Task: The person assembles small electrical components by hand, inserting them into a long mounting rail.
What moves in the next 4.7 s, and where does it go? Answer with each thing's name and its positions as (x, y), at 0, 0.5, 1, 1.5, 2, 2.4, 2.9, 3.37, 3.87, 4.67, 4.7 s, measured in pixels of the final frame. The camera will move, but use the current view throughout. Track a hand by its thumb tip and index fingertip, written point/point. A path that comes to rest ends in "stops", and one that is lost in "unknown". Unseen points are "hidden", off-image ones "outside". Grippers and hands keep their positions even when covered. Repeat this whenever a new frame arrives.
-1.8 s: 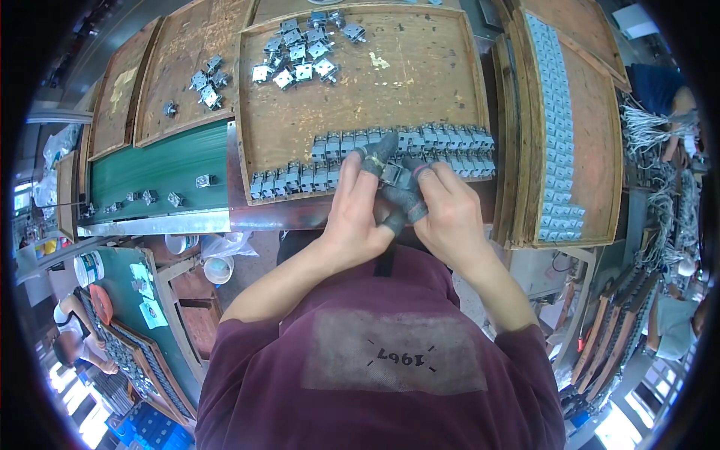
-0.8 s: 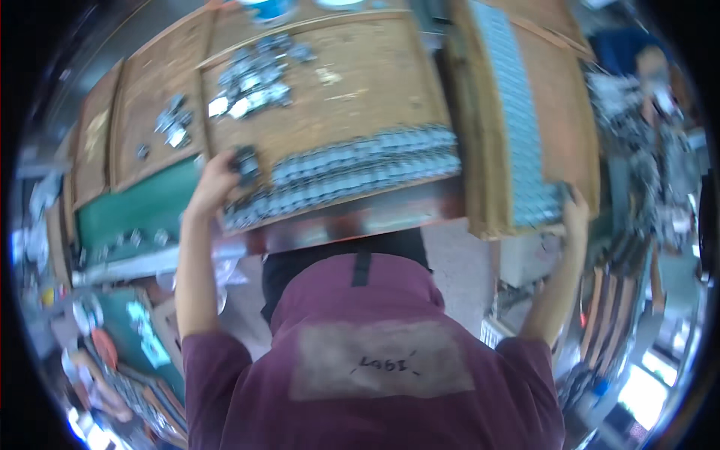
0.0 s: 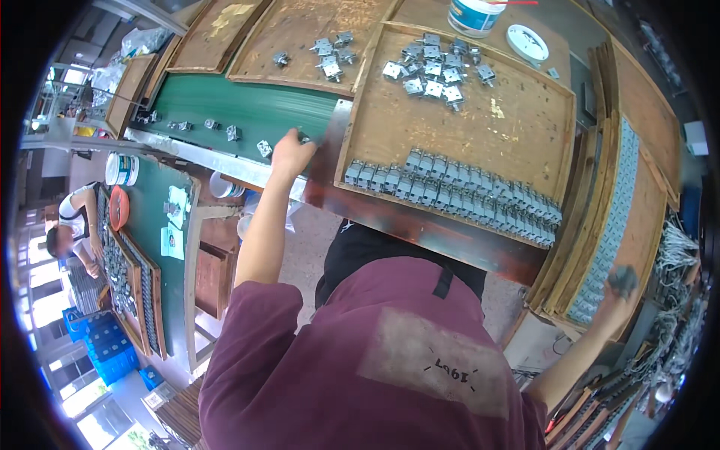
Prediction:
small metal switch body: (304, 139) (446, 193) (487, 229) (491, 251) (404, 142) (406, 147) (404, 154) stops
small metal switch body: (264, 147) (264, 147) (264, 147) (264, 147) (264, 147) (264, 147) (317, 153) (383, 163) (494, 231) (488, 230) (488, 234)
square metal cover plate: (622, 279) (490, 230) (491, 234) hidden hidden hidden hidden hidden hidden hidden hidden
square metal cover plate: hidden hidden hidden hidden hidden hidden (623, 303) (541, 228) (502, 241) (492, 244) (490, 248)
left hand: (305, 145)/(295, 138) (428, 205)/(437, 168) (466, 243)/(488, 214) (474, 262)/(498, 222) (382, 149)/(393, 122) (374, 153)/(399, 143) (283, 143)/(273, 135) (380, 171)/(382, 145) (473, 241)/(502, 215) (483, 251)/(508, 204) (482, 256)/(507, 208)
right hand: (624, 284)/(629, 271) (488, 234)/(502, 206) (487, 241)/(505, 226) (462, 264)/(479, 245) (595, 282)/(602, 281) (600, 297)/(600, 294) (624, 300)/(628, 293) (540, 226)/(546, 212) (493, 251)/(515, 235) (481, 253)/(505, 228) (480, 254)/(504, 232)

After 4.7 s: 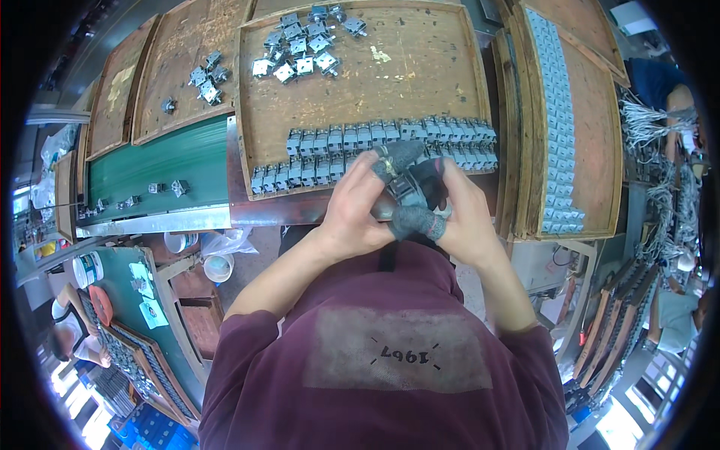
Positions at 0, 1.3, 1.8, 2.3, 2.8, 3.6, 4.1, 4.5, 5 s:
small metal switch body: (404, 186) (280, 146) (280, 146) (280, 146) (280, 146) hidden hidden hidden hidden
small metal switch body: (179, 187) (179, 187) (181, 183) (337, 193) (384, 175) (357, 158) (272, 140) (258, 146) (258, 146)
square metal cover plate: hidden (596, 211) (532, 161) (401, 182) (404, 174) hidden hidden hidden hidden
square metal cover plate: hidden hidden hidden hidden hidden hidden hidden (599, 207) (489, 158)
left hand: (411, 210)/(411, 149) (263, 155)/(267, 127) (198, 184)/(192, 173) (349, 199)/(352, 158) (387, 207)/(386, 154) (340, 189)/(340, 154) (258, 161)/(267, 145) (278, 103)/(272, 87) (285, 80)/(279, 74)
right hand: (404, 210)/(423, 175) (596, 208)/(596, 208) (533, 157)/(530, 140) (391, 200)/(410, 169) (405, 184)/(415, 167) (433, 207)/(444, 184) (577, 216)/(578, 212) (595, 200)/(598, 197) (486, 152)/(487, 140)

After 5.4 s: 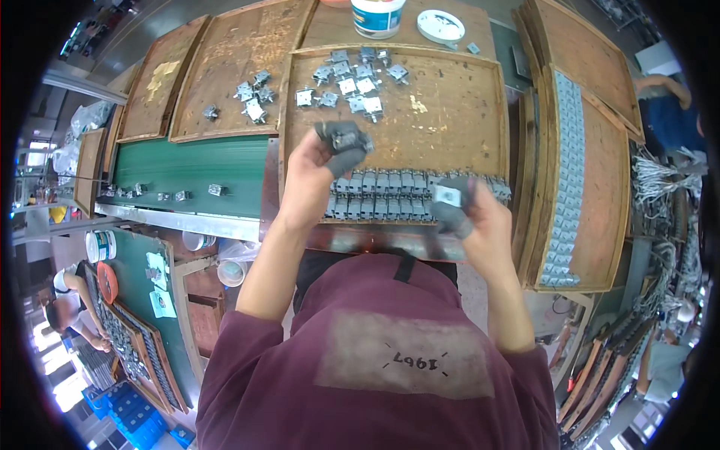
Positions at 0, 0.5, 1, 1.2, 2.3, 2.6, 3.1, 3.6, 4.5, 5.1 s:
small metal switch body: (349, 142) (403, 191) (404, 214) (410, 231) (299, 180) (299, 180) (299, 180) (299, 180) (299, 180) hidden
small metal switch body: (216, 190) (216, 190) (216, 190) (216, 190) (223, 179) (224, 177) (256, 169) (435, 205) (479, 227) (498, 152)
square metal cover plate: (448, 197) (420, 195) (413, 225) hidden hidden hidden hidden hidden hidden hidden
square metal cover plate: hidden hidden hidden hidden hidden (587, 255) (504, 201) (461, 215) (474, 243) hidden
left hand: (356, 155)/(352, 128) (388, 212)/(406, 174) (408, 239)/(413, 186) (397, 248)/(412, 206) (246, 160)/(245, 147) (231, 181)/(222, 175) (254, 177)/(257, 160) (415, 218)/(423, 179) (469, 255)/(487, 209) (490, 164)/(490, 148)
right hand: (441, 206)/(450, 185) (426, 205)/(431, 187) (396, 239)/(404, 219) (392, 251)/(403, 227) (582, 287)/(588, 278) (595, 258)/(594, 245) (510, 197)/(509, 183) (452, 229)/(468, 205) (457, 250)/(471, 235) (585, 134)/(582, 136)

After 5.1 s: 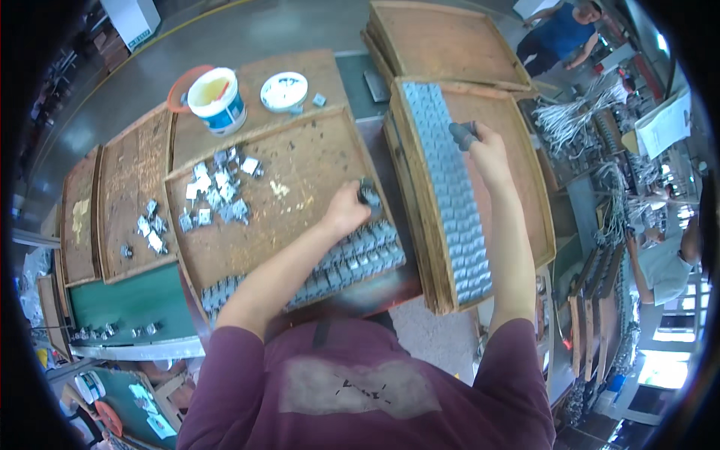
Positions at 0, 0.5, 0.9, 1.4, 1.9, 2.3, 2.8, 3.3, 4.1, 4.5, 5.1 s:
small metal switch body: (369, 197) (367, 187) (379, 211) stops
small metal switch body: (238, 209) (238, 209) (243, 208) (250, 207) (295, 229) (315, 260) (338, 250) (371, 263) (360, 212) (368, 212) (368, 212)
small metal switch body: (152, 328) (152, 328) (152, 328) (152, 328) (152, 328) (152, 328) (152, 328) (152, 328) (152, 328) (175, 317) (240, 284)
square metal cover plate: hidden hidden (412, 101) (378, 217) (368, 237) (352, 254) (355, 248) hidden hidden hidden hidden
square metal cover plate: hidden hidden hidden hidden hidden hidden hidden hidden hidden (468, 97) (335, 259)
left hand: (371, 208)/(367, 192) (374, 215)/(369, 194) (249, 220)/(247, 209) (261, 211)/(256, 199) (292, 227)/(295, 197) (320, 274)/(316, 237) (342, 273)/(336, 229) (371, 286)/(373, 245) (356, 230)/(359, 211) (178, 304)/(170, 299) (254, 286)/(241, 253)
right hand: (454, 132)/(454, 134) (444, 85)/(448, 78) (414, 116)/(410, 104) (371, 212)/(370, 200) (359, 238)/(361, 219) (349, 268)/(359, 242) (360, 258)/(359, 239) (356, 285)/(376, 268) (433, 89)/(434, 83) (468, 90)/(460, 83) (335, 267)/(334, 244)

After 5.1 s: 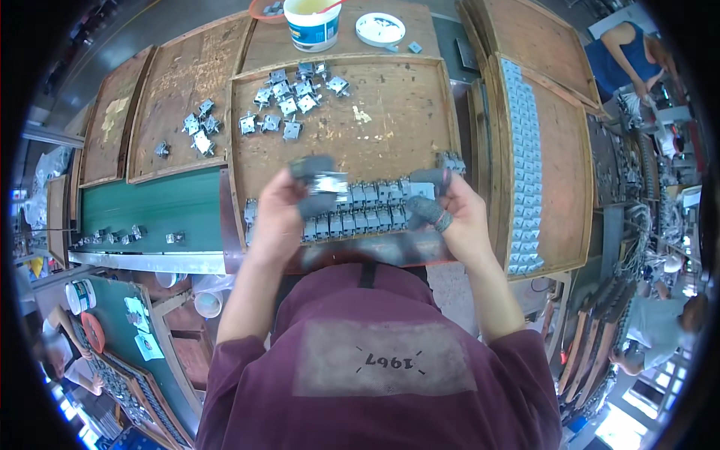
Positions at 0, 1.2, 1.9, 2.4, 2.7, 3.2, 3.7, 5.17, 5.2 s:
small metal switch body: (327, 186) (419, 191) (422, 163) (430, 157) stops
small metal switch body: (174, 237) (174, 237) (174, 237) (174, 237) (174, 237) (185, 213) (365, 188) (423, 153) (424, 155)
square metal cover plate: hidden hidden hidden hidden (557, 97) (479, 149) (401, 194) hidden hidden
left hand: (324, 198)/(318, 160) (414, 214)/(418, 165) (415, 178)/(425, 150) (416, 176)/(422, 157) (304, 180)/(305, 163) (201, 218)/(189, 206) (360, 210)/(368, 170) (408, 164)/(416, 141) (407, 165)/(416, 145)
right hand: (421, 199)/(423, 176) (430, 210)/(439, 189) (484, 165)/(489, 163) (518, 87)/(517, 81) (555, 85)/(553, 79) (474, 145)/(472, 130) (396, 209)/(410, 179) (550, 110)/(546, 109) (551, 106)/(546, 107)

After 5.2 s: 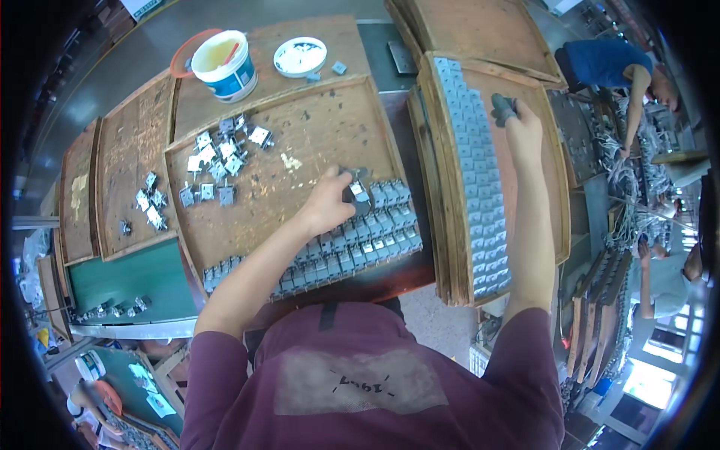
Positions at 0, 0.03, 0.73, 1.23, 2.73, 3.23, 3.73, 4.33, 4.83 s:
small metal switch body: (142, 303) (142, 303) (142, 303) (142, 303) (291, 293) (320, 276) (346, 275) (336, 190) (350, 196)
square metal cover plate: hidden hidden (507, 97) (455, 166) (331, 272) (342, 275) (361, 284) hidden hidden
left hand: (352, 200)/(357, 174) (352, 201)/(359, 177) (199, 249)/(187, 250) (194, 240)/(193, 241) (305, 293)/(300, 259) (340, 284)/(323, 239) (360, 295)/(356, 246) (329, 202)/(333, 182) (290, 198)/(287, 181)
right hand: (502, 104)/(497, 104) (502, 99)/(498, 100) (506, 93)/(504, 84) (456, 165)/(453, 151) (336, 282)/(336, 260) (337, 280)/(345, 256) (346, 296)/(366, 274) (488, 113)/(487, 119) (488, 92)/(490, 98)

